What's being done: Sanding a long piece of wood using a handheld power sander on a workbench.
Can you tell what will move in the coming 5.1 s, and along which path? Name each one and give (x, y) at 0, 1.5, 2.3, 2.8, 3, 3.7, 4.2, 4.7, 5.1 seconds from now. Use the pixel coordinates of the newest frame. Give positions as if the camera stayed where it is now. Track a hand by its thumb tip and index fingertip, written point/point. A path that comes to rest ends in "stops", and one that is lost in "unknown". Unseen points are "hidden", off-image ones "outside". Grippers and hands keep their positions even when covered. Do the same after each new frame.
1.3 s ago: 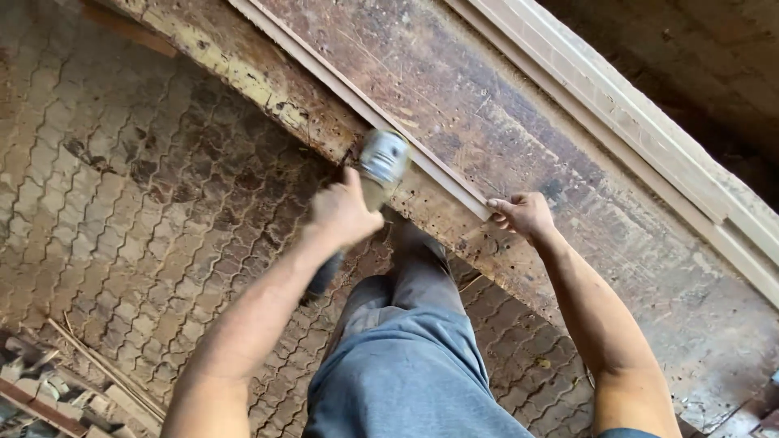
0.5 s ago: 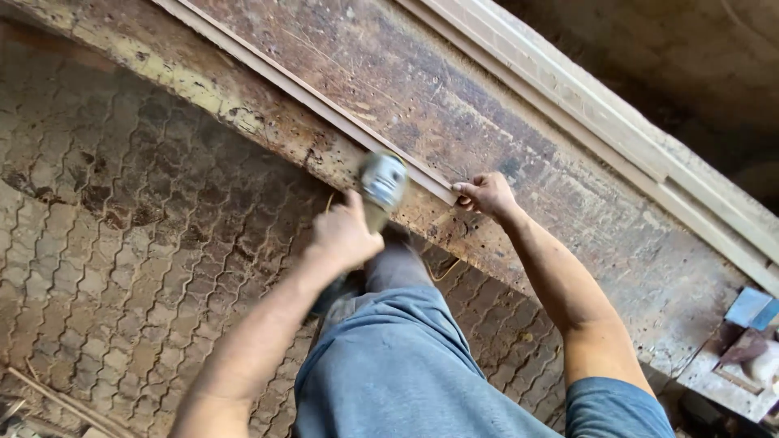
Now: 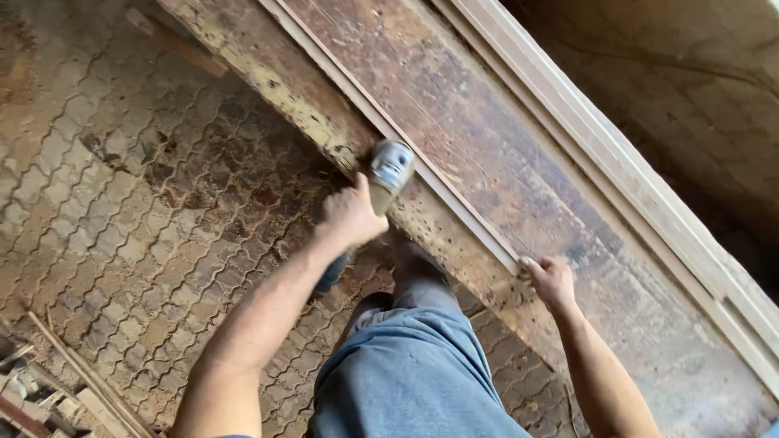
handheld power sander: (376, 200) outside (347, 139) (467, 258) (497, 281) (348, 151) (196, 1) (188, 2) (350, 160)
long thin wood strip: (359, 100) (374, 156) (379, 133) (366, 111) (364, 98) (358, 118) (363, 146) (369, 151) (359, 126)
left hand: (379, 219)/(358, 169) outside (342, 161)/(332, 115) (456, 273)/(457, 237) (481, 296)/(488, 255) (345, 171)/(336, 127) (195, 23)/outside (190, 25)/outside (333, 178)/(334, 137)
right hand: (523, 260)/(526, 272) (508, 283)/(519, 290) (516, 280)/(524, 286) (520, 291)/(525, 285) (518, 292)/(525, 284) (534, 290)/(540, 292) (538, 293)/(543, 297) (546, 303)/(549, 308) (537, 279)/(541, 289)

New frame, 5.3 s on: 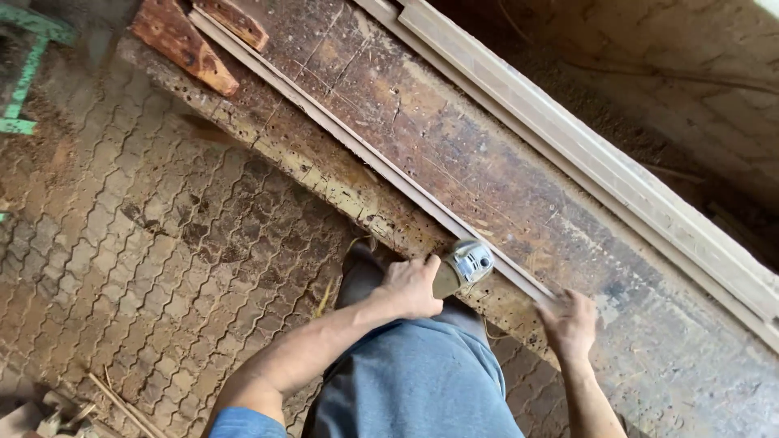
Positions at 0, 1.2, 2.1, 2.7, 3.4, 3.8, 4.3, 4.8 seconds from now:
handheld power sander: (446, 281) (138, 51) (406, 253) (297, 162) (162, 35) (283, 142) (453, 276) (355, 204)
long thin wood strip: (377, 162) (361, 155) (338, 125) (359, 151) (366, 153) (341, 126) (367, 119) (387, 163)
left hand: (430, 301)/(429, 257) (148, 70)/(121, 45) (387, 272)/(392, 226) (295, 181)/(282, 134) (172, 53)/(138, 14) (287, 166)/(264, 121) (436, 289)/(437, 244) (367, 225)/(345, 194)
right hand: (538, 302)/(567, 296) (509, 289)/(517, 277) (507, 281)/(512, 284) (510, 283)/(515, 288) (521, 293)/(528, 290) (513, 281)/(521, 286) (519, 286)/(526, 286) (530, 293)/(533, 285)

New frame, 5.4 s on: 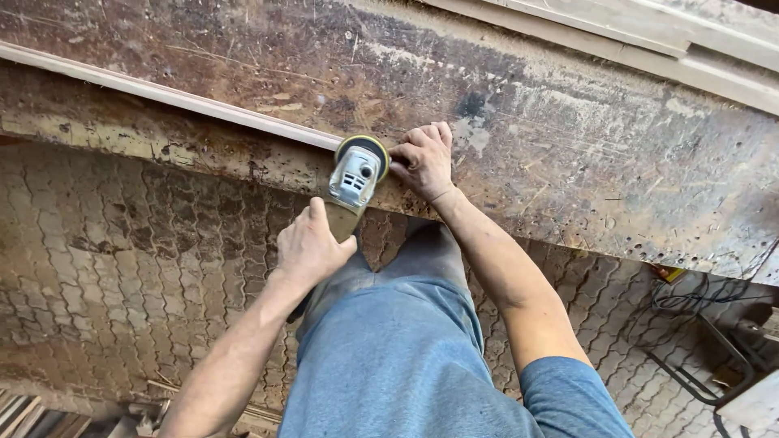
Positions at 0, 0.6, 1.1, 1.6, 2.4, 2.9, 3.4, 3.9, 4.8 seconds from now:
handheld power sander: (342, 217) (266, 197) (344, 216) (282, 193) (206, 169) (110, 163) outside outside outside
long thin wood strip: (152, 91) (132, 93) (141, 91) (121, 77) (88, 67) (113, 87) (192, 102) (174, 104) (196, 98)
left hand: (352, 239)/(318, 205) (290, 218)/(250, 188) (350, 238)/(320, 203) (292, 214)/(254, 177) (204, 196)/(168, 148) (119, 190)/(75, 142) outside outside outside
right hand: (389, 166)/(391, 154) (387, 164)/(389, 153) (388, 161)/(391, 149) (388, 157)/(388, 147) (363, 147)/(368, 142) (343, 146)/(352, 135) (348, 156)/(364, 147) (331, 154)/(349, 146) (269, 140)/(261, 104)

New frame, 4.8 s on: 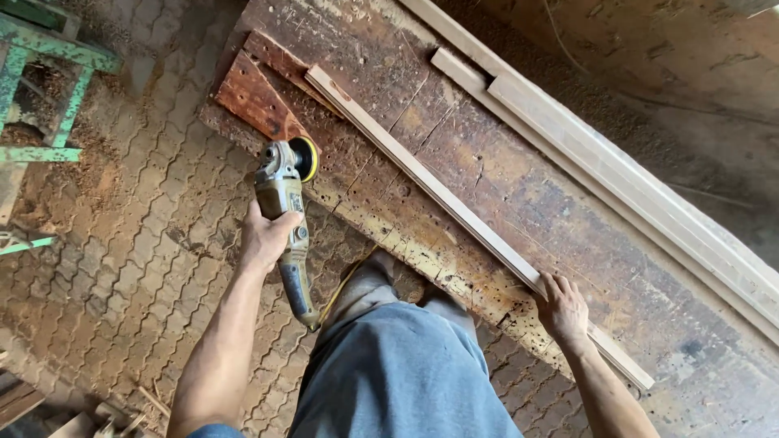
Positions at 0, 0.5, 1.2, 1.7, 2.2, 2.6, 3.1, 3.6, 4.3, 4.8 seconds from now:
handheld power sander: (285, 215) (278, 195) (402, 212) (343, 210) (339, 167) (386, 219) (381, 201) (434, 252) (337, 187) (451, 275)
long thin wood strip: (478, 227) (484, 232) (490, 239) (504, 264) (511, 266) (528, 279) (523, 275) (513, 271) (520, 279) (523, 280)
left hand: (298, 217)/(279, 199) (288, 201)/(266, 183) (397, 235)/(385, 184) (349, 232)/(329, 198) (344, 190)/(322, 158) (383, 238)/(363, 190) (386, 227)/(365, 184) (422, 271)/(420, 225) (345, 208)/(315, 165) (439, 294)/(435, 246)
right hand: (534, 295)/(544, 270) (541, 296)/(551, 272) (533, 289)/(549, 279) (554, 316)/(567, 300) (527, 288)/(540, 279) (527, 287)/(539, 279) (528, 287)/(545, 278) (522, 285)/(541, 281) stops

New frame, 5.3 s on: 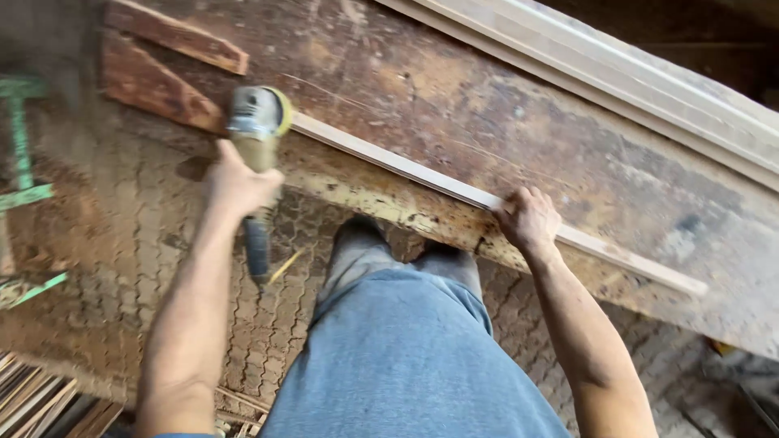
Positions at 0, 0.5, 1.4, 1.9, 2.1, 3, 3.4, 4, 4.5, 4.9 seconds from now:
handheld power sander: (256, 155) (393, 224) (241, 156) (422, 235) (484, 260) (298, 174) (441, 235) (494, 268) (489, 269) (572, 304)
long thin wood strip: (483, 201) (476, 197) (384, 163) (375, 160) (381, 162) (375, 158) (398, 151) (424, 174) (438, 185) (466, 200)
left hand: (276, 181)/(228, 141) (380, 248)/(360, 199) (263, 177)/(221, 154) (425, 262)/(402, 221) (474, 282)/(460, 237) (319, 194)/(278, 162) (453, 260)/(419, 222) (508, 293)/(476, 260) (501, 292)/(471, 261) (574, 325)/(558, 293)
right hand: (494, 212)/(512, 203) (485, 209)/(499, 198) (586, 272)/(608, 260) (582, 266)/(603, 258) (580, 268)/(601, 261) (611, 267)/(611, 266) (602, 260)/(599, 267) (588, 266)/(586, 272) (590, 275)/(579, 269) (604, 272)/(569, 268)

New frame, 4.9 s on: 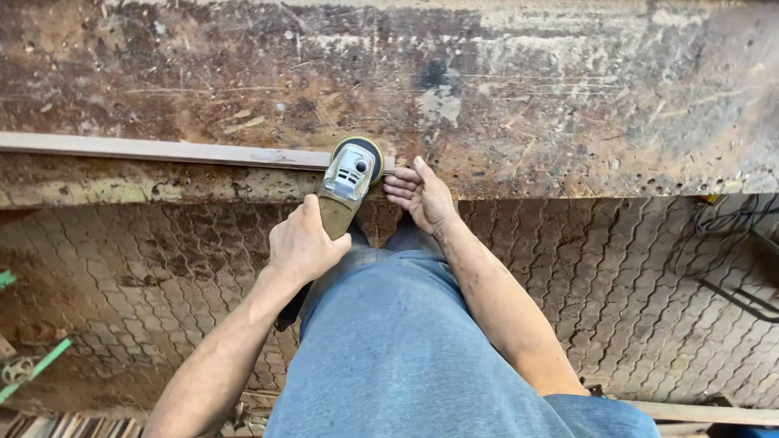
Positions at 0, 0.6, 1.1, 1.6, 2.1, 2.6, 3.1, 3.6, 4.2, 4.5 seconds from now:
handheld power sander: (336, 213) (323, 210) (155, 201) (276, 219) (284, 211) (223, 208) (353, 211) (322, 213) (35, 193) outside
long thin wood strip: (146, 150) (120, 146) (119, 138) (125, 142) (124, 138) (144, 139) (146, 150) (138, 142) (137, 133) (120, 133)
left hand: (345, 237)/(313, 208) (329, 235)/(296, 200) (180, 223)/(135, 201) (285, 243)/(247, 209) (290, 237)/(258, 202) (243, 228)/(199, 203) (360, 236)/(328, 200) (328, 238)/(292, 205) (56, 216)/(9, 189) (22, 197)/outside
right hand: (421, 158)/(393, 170) (409, 162)/(393, 168) (409, 161)/(408, 165) (406, 161)/(404, 166) (407, 158)/(403, 163) (419, 155)/(409, 165) (423, 152)/(399, 168) (419, 160)/(417, 168) (403, 141)/(411, 151) (405, 144)/(416, 151)

